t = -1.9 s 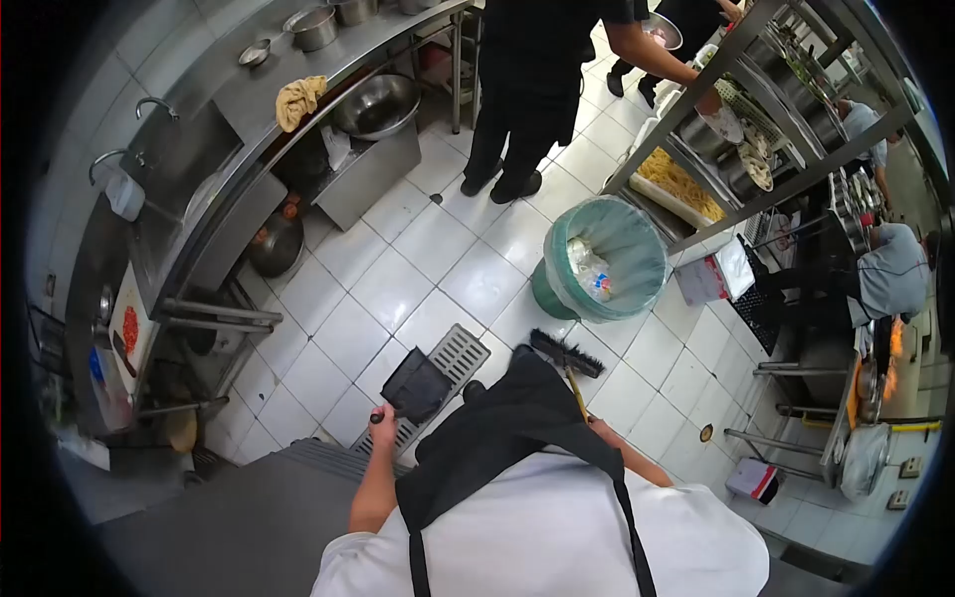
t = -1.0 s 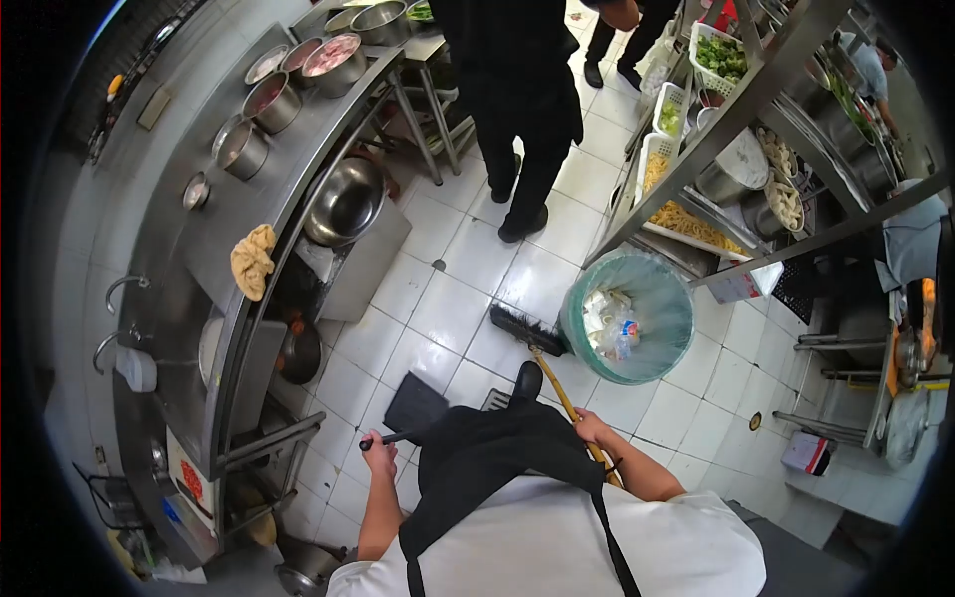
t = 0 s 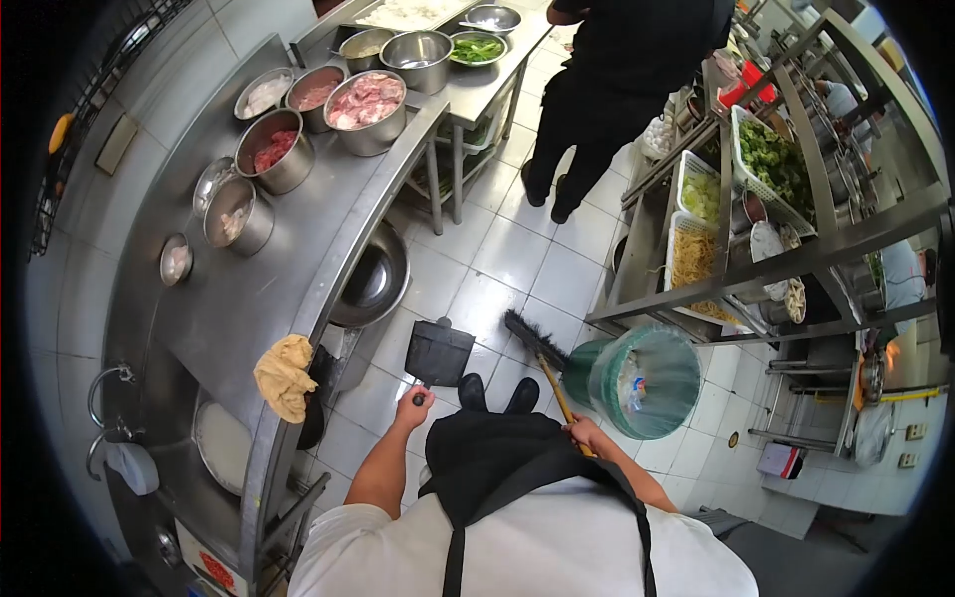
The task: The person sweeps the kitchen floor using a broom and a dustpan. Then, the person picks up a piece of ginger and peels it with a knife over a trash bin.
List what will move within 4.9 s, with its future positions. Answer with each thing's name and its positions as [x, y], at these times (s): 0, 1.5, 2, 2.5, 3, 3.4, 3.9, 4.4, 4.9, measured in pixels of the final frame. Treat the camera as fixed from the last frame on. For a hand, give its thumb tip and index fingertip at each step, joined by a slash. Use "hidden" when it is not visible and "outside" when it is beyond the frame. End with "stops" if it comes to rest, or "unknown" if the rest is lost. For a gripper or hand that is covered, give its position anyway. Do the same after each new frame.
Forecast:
black-bristled broom with yellow handle: [549, 373] [561, 315] [596, 243] [614, 187] [620, 145] [621, 94] [601, 31] outside outside
black long-handled dustpan: [437, 354] [445, 340] [524, 245] [577, 133] [570, 73] [588, 52] [580, 4] outside outside
left hand: [435, 395]/[427, 397] [446, 366]/[437, 369] [506, 248]/[501, 253] [555, 154]/[551, 159] [571, 81]/[566, 85] [581, 56]/[578, 58] [586, 11]/[584, 13] outside outside
right hand: [561, 428]/[566, 415] [572, 378]/[581, 366] [602, 287]/[605, 281] [622, 219]/[623, 223] [625, 166]/[625, 173] [627, 106]/[626, 114] [614, 39]/[612, 45] outside/[591, 0] outside

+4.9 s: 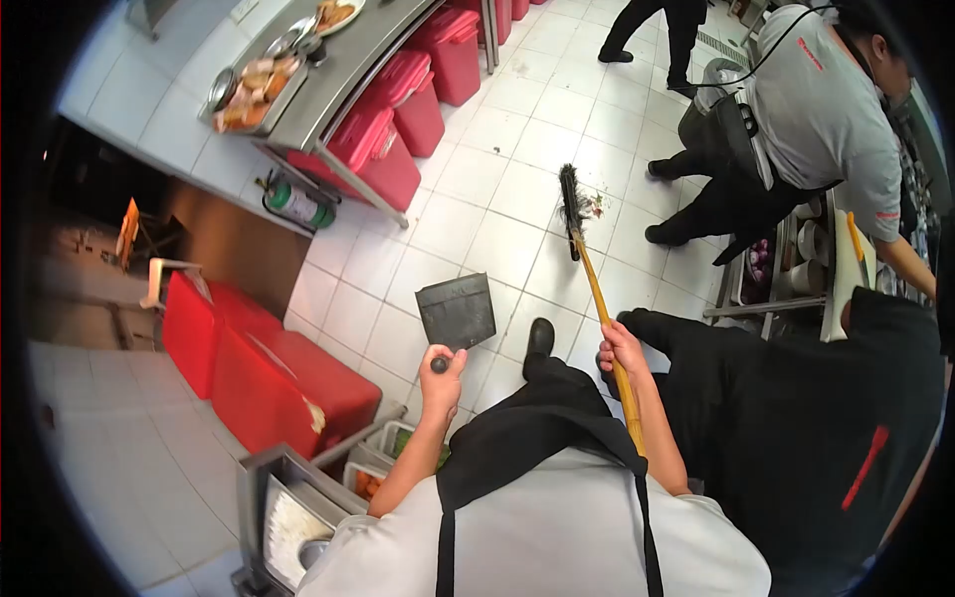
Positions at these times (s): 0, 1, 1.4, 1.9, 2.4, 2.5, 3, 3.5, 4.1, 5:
black-bristled broom with yellow handle: [592, 278] [505, 92] [496, 128] [459, 131] [531, 55] [543, 52] [567, 20] [547, 40] [521, 57] [588, 135]
black long-handled dustpan: [455, 313] [428, 109] [429, 109] [435, 109] [478, 52] [491, 43] [522, 27] [520, 35] [500, 49] [535, 111]
left hand: [460, 351]/[450, 358] [426, 128]/[419, 126] [435, 126]/[431, 124] [425, 126]/[419, 124] [456, 69]/[449, 67] [468, 60]/[461, 58] [508, 34]/[504, 32] [502, 41]/[499, 38] [482, 59]/[477, 57] [499, 112]/[496, 106]
right hand: [604, 325]/[603, 320] [505, 110]/[518, 109] [494, 155]/[503, 145] [461, 173]/[475, 164] [521, 101]/[537, 94] [537, 88]/[549, 82] [573, 33]/[576, 33] [557, 56]/[558, 54] [525, 85]/[534, 83] [549, 161]/[565, 168]

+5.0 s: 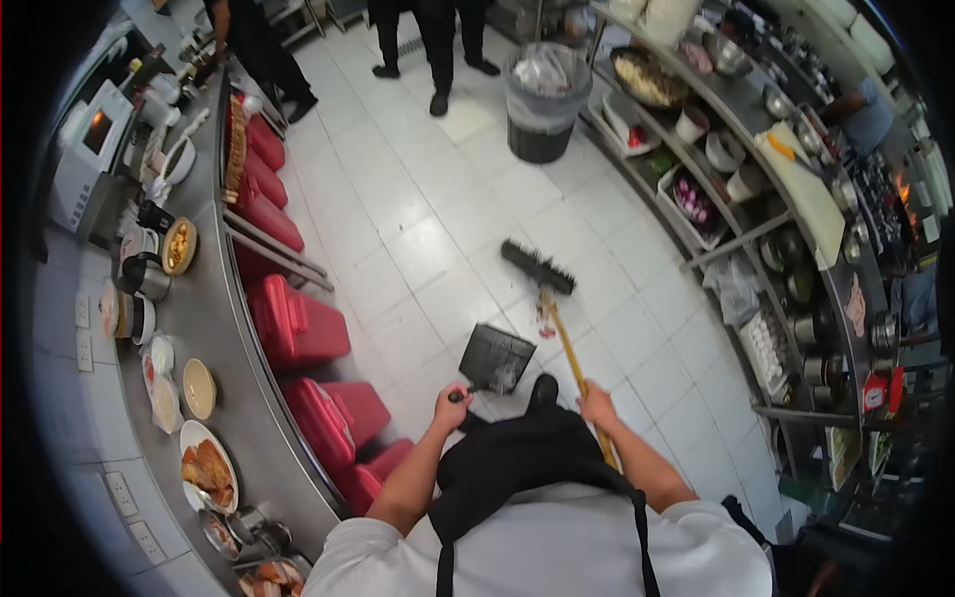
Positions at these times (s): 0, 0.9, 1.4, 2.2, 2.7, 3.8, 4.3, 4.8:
black-bristled broom with yellow handle: [564, 333] [566, 371] [564, 339] [532, 377] [541, 386] [493, 413] [494, 416] [475, 408]
black long-handled dustpan: [495, 360] [528, 336] [503, 352] [486, 378] [473, 400] [432, 404] [438, 419] [397, 390]
left hand: [471, 397]/[465, 398] [531, 366]/[527, 364] [488, 394]/[483, 392] [505, 402]/[501, 399] [472, 438]/[463, 437] [442, 434]/[436, 439] [413, 445]/[406, 451] [392, 413]/[387, 421]
right hand: [578, 401]/[586, 385] [586, 421]/[586, 404] [597, 407]/[599, 382] [576, 424]/[567, 402] [576, 445]/[576, 417] [552, 476]/[549, 446] [560, 492]/[556, 462] [542, 491]/[544, 456]

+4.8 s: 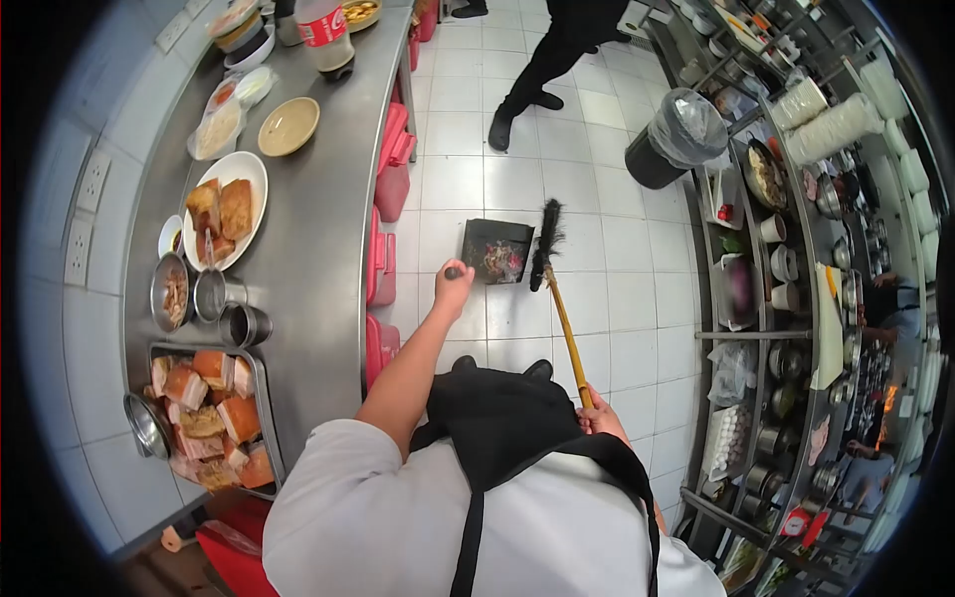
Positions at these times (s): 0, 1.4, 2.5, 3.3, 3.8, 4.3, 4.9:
black-bristled broom with yellow handle: [560, 306] [609, 325] [497, 326] [506, 327] [599, 320] [633, 347] [634, 343]
black long-handled dustpan: [495, 252] [528, 259] [450, 310] [470, 313] [529, 292] [612, 276] [629, 295]
left hand: [472, 271]/[464, 275] [506, 282]/[499, 280] [460, 340]/[454, 340] [485, 345]/[480, 343] [517, 316]/[511, 315] [589, 293]/[586, 290] [604, 293]/[602, 288]
right hand: [579, 412]/[587, 384] [604, 389]/[608, 374] [536, 383]/[531, 357] [542, 384]/[541, 360] [594, 386]/[605, 369] [606, 405]/[615, 398] [609, 394]/[602, 399]

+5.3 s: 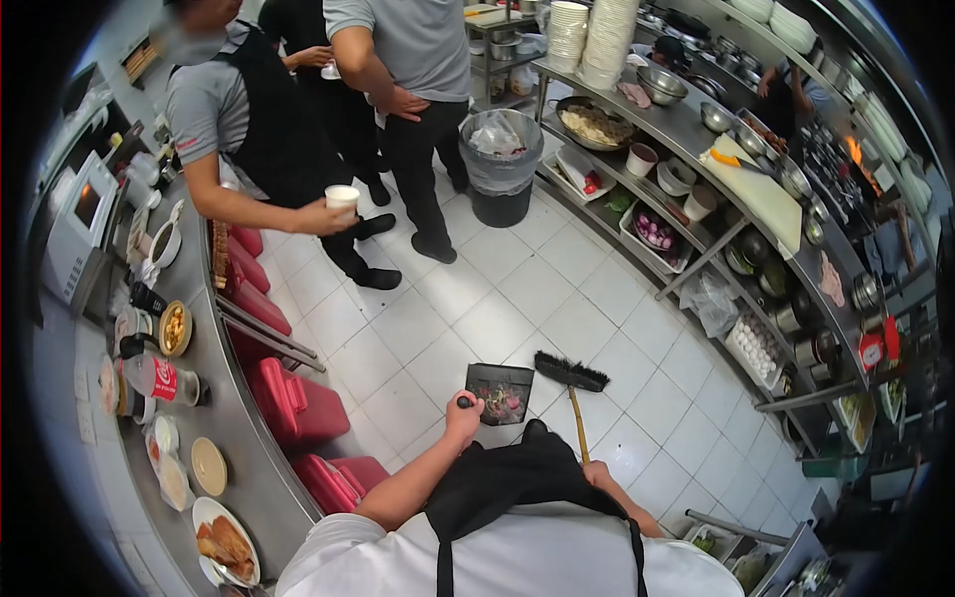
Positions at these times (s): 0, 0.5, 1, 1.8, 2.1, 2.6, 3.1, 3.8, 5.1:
black-bristled broom with yellow handle: [576, 406] [583, 403] [590, 394] [582, 396] [573, 410] [564, 410] [576, 399] [586, 385] [648, 335]
black long-handled dustpan: [498, 394] [530, 300] [596, 222] [531, 332] [477, 364] [466, 352] [539, 266] [531, 106] [604, 208]
left hand: [483, 403]/[475, 405] [505, 327]/[497, 328] [544, 248]/[534, 248] [516, 354]/[510, 352] [474, 385]/[467, 384] [459, 373]/[451, 374] [495, 274]/[486, 273] [467, 208]/[478, 202] [535, 254]/[531, 255]
right hand: [576, 462]/[581, 472] [587, 465]/[590, 474] [593, 445]/[594, 454] [582, 455]/[584, 464] [565, 477]/[569, 482] [561, 469]/[565, 480] [558, 466]/[566, 471] [589, 451]/[592, 461] [681, 405]/[683, 401]

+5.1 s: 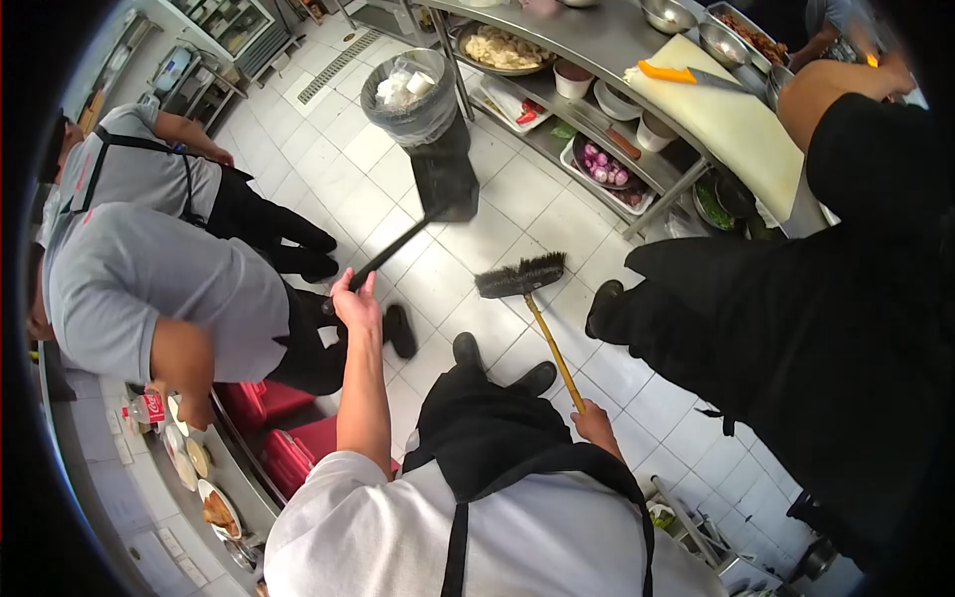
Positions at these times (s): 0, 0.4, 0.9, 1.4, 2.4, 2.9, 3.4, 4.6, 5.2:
black-bristled broom with yellow handle: [543, 325] [550, 279] [510, 279] [469, 272] [561, 534] [539, 529] [647, 511] [771, 499] [777, 506]
black long-handled dustpan: [445, 185] [427, 249] [474, 229] [488, 242] [611, 461] [685, 498] [735, 469] [809, 461] [801, 454]
left hand: [346, 273]/[343, 275] [397, 263]/[392, 258] [474, 221]/[477, 219] [443, 256]/[441, 251] [626, 410]/[635, 407] [702, 455]/[711, 451] [745, 447]/[751, 442] [808, 442]/[811, 438] [800, 444]/[805, 441]
right hand: [572, 417]/[582, 410] [571, 370]/[581, 363] [505, 326]/[513, 321] [465, 380]/[477, 365] [501, 539]/[502, 537] [508, 504]/[497, 507] [589, 524]/[590, 519] [742, 512]/[735, 513] [745, 516]/[738, 517]

